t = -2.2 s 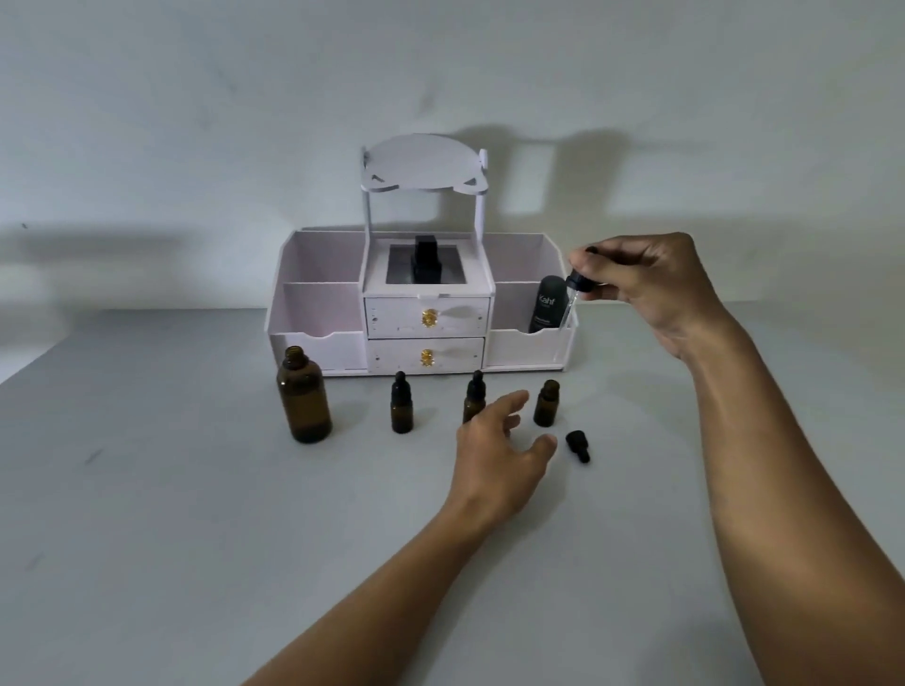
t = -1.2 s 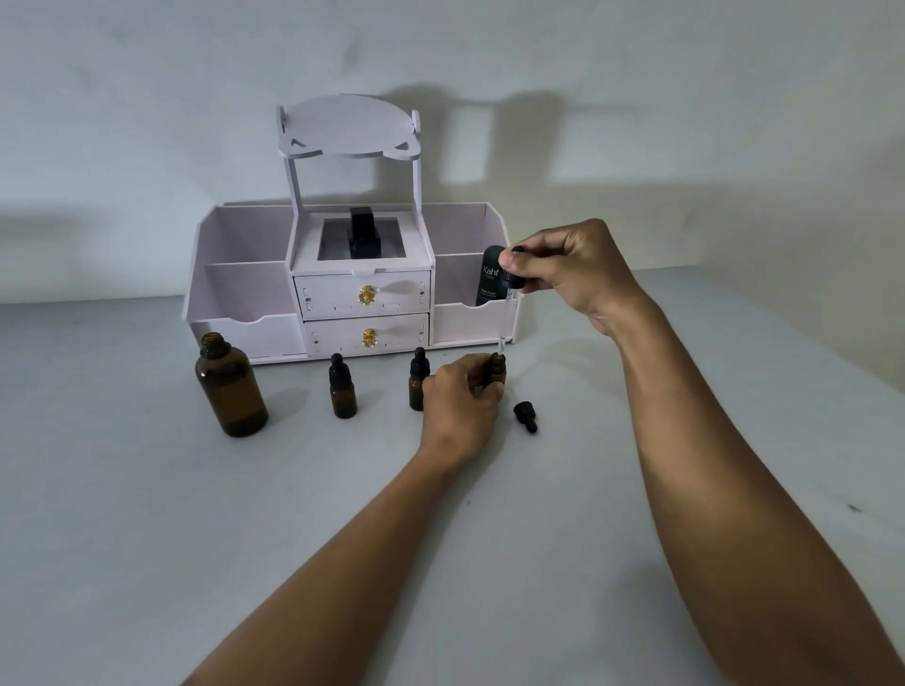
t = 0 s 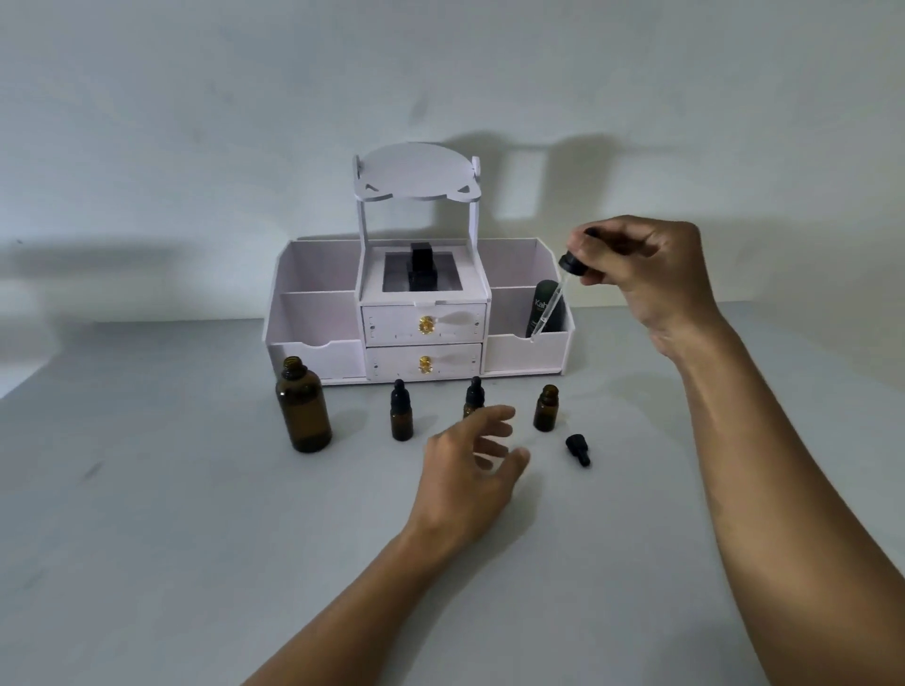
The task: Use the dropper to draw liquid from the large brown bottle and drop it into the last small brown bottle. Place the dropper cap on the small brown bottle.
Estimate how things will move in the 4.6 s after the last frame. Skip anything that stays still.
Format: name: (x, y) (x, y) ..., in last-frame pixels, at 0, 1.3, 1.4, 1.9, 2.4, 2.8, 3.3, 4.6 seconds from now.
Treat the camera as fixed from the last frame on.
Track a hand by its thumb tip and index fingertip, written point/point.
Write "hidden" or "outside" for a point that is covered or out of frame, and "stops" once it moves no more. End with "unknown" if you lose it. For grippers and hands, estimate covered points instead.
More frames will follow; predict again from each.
large black dropper cap with glass pipette: (575, 259) (280, 339) (283, 364) stops
small black dropper cap with glass pipette: (578, 448) (578, 448) (578, 448) (578, 448) (578, 448) (571, 448) (595, 366) (547, 385)
left hand: (524, 446)/(514, 405) (290, 416)/(284, 378) (290, 417)/(284, 380) (272, 413)/(234, 361) (501, 445)/(502, 408) (548, 414)/(526, 370) (543, 412)/(538, 384) (542, 414)/(544, 388)
right hand: (571, 238)/(573, 233) (270, 327)/(271, 311) (270, 348)/(272, 333) (323, 316)/(326, 286) (585, 379)/(583, 370) (561, 449)/(573, 417) (579, 378)/(589, 363) (551, 376)/(547, 367)

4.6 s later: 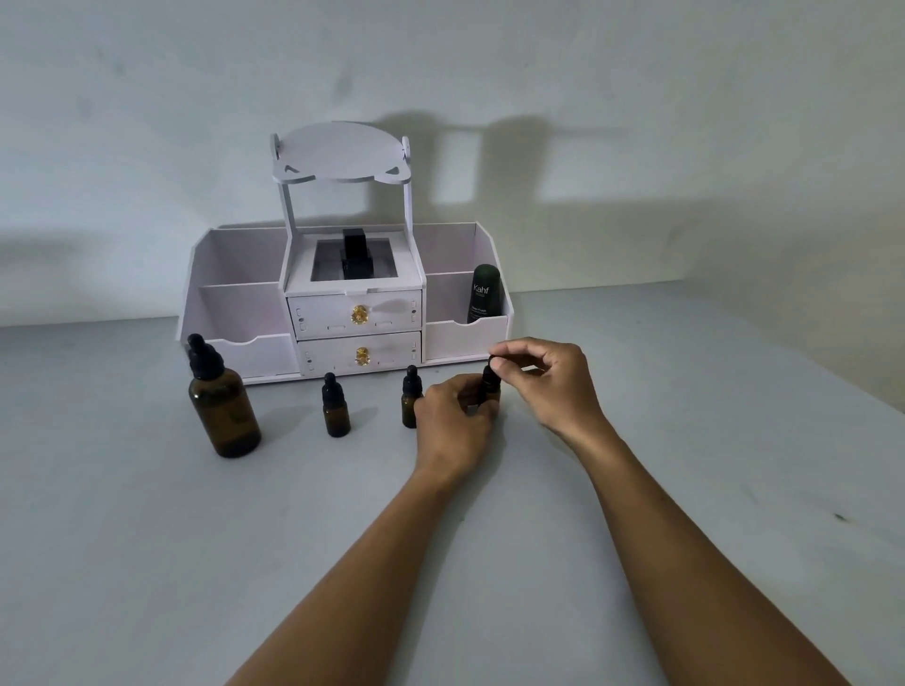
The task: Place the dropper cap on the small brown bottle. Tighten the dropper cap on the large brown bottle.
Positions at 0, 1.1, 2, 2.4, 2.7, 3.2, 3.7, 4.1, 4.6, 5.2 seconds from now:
left hand: (489, 401)/(490, 375) (489, 401)/(489, 375) (302, 390)/(294, 363) (202, 417)/(179, 367) (219, 423)/(213, 376) stops
right hand: (495, 362)/(491, 353) (495, 361)/(496, 360) (394, 309)/(387, 301) (197, 339)/(198, 301) (194, 350)/(199, 332) (195, 350)/(204, 333) (199, 343)/(198, 315) (202, 353)/(193, 330) (192, 355)/(204, 334) (207, 352)/(204, 334)

